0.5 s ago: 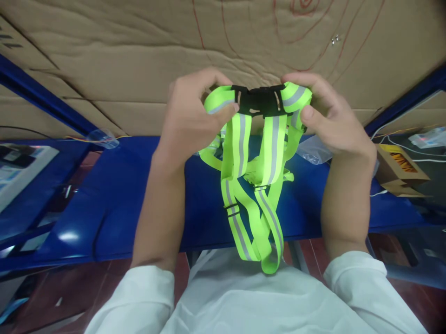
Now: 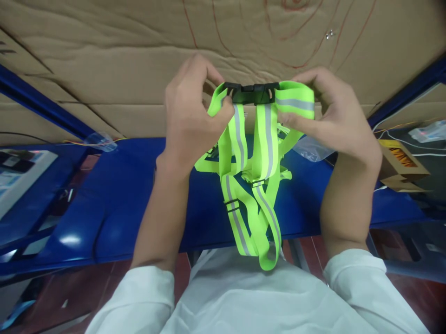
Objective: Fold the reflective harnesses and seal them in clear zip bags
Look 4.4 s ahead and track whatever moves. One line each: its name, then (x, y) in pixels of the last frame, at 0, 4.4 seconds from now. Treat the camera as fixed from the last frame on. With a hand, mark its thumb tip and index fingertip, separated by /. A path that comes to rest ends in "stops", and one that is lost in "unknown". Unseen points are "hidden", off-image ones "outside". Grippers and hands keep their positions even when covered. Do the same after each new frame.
neon green reflective harness with black buckle: (252, 156) (241, 128)
left hand: (235, 100)/(222, 98) (223, 81)/(214, 73)
right hand: (280, 115)/(284, 93) (254, 111)/(258, 111)

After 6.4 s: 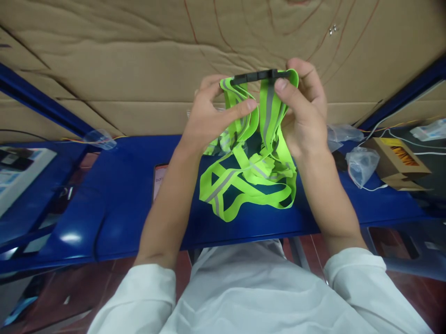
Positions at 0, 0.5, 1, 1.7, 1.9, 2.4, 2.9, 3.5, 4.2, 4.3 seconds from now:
neon green reflective harness with black buckle: (251, 144) (243, 138) (245, 133) (254, 132) (261, 131) (267, 133) (265, 132) (256, 134) (266, 115) (263, 121)
right hand: (272, 84)/(285, 68) (269, 85)/(270, 80) unknown

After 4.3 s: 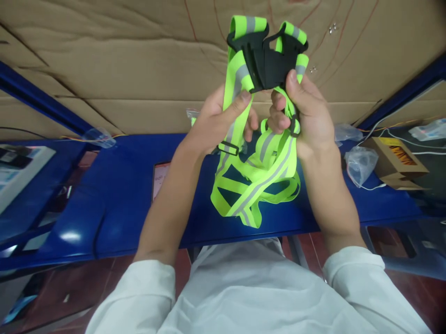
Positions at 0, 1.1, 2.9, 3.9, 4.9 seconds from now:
neon green reflective harness with black buckle: (262, 119) (253, 139) (258, 115) (253, 118) (262, 99)
left hand: (257, 78)/(254, 95) (234, 72)/(234, 68) (255, 92)/(225, 45) (255, 97)/(230, 46) (252, 74)/(266, 81)
right hand: (282, 55)/(285, 82) (244, 101)/(263, 59) (261, 90)/(268, 84) (260, 110)/(262, 92) (261, 102)/(270, 77)

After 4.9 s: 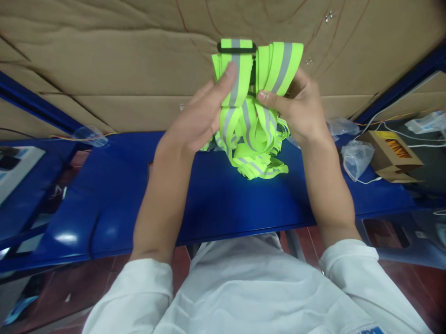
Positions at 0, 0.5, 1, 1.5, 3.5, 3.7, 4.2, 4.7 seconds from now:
neon green reflective harness with black buckle: (255, 93) (263, 66) (289, 47) (294, 46) (255, 87) (258, 88) (248, 91) (257, 97)
left hand: (243, 66)/(258, 73) (241, 83)/(252, 69) (244, 149)/(252, 103) (230, 105)/(220, 101) (251, 82)/(232, 38) (250, 81)/(234, 57) (260, 108)/(253, 104) (252, 96)/(261, 100)
right hand: (254, 97)/(263, 70) (268, 75)/(280, 65) (296, 50)/(304, 51) (298, 57)/(307, 50) (256, 102)/(263, 72) (257, 96)/(266, 75) (251, 98)/(256, 70) (260, 93)/(262, 68)

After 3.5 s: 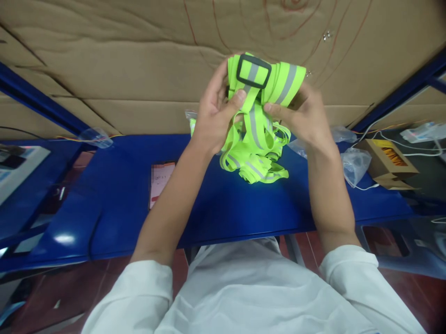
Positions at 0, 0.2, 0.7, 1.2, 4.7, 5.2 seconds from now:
neon green reflective harness with black buckle: (259, 97) (261, 98) (253, 101) (261, 106) (269, 86) (313, 59)
left hand: (256, 93)/(239, 53) (255, 92)/(240, 71) (264, 116)/(257, 112) (257, 105)/(264, 109) unknown
right hand: (260, 110)/(266, 84) (260, 105)/(269, 87) (256, 107)/(261, 82) (264, 102)/(266, 81) (267, 88)/(275, 81) (322, 52)/(314, 46)

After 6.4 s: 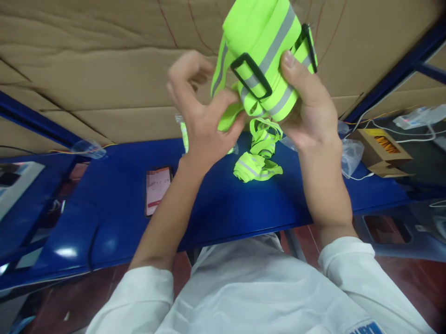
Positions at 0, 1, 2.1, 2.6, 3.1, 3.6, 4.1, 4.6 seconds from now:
neon green reflective harness with black buckle: (263, 58) (244, 85) (208, 98) (202, 96) (218, 105) (240, 114) (245, 138) (240, 128)
clear zip bag: (342, 127) (342, 127) (342, 127) (342, 127) (314, 116) (285, 63) (238, 90) (243, 50)
left hand: (252, 115)/(228, 99) (251, 115)/(246, 117) (219, 81)/(225, 84) (218, 97)/(210, 88) (236, 113)/(229, 85) (252, 125)/(252, 109) (251, 156)/(257, 132) (249, 140)/(241, 109)
right hand: (277, 54)/(264, 53) (247, 93)/(251, 72) (238, 127)/(207, 101) (261, 107)/(246, 73) (308, 106)/(310, 110) (253, 102)/(250, 96) (249, 108)/(251, 108) (245, 123)/(237, 123)

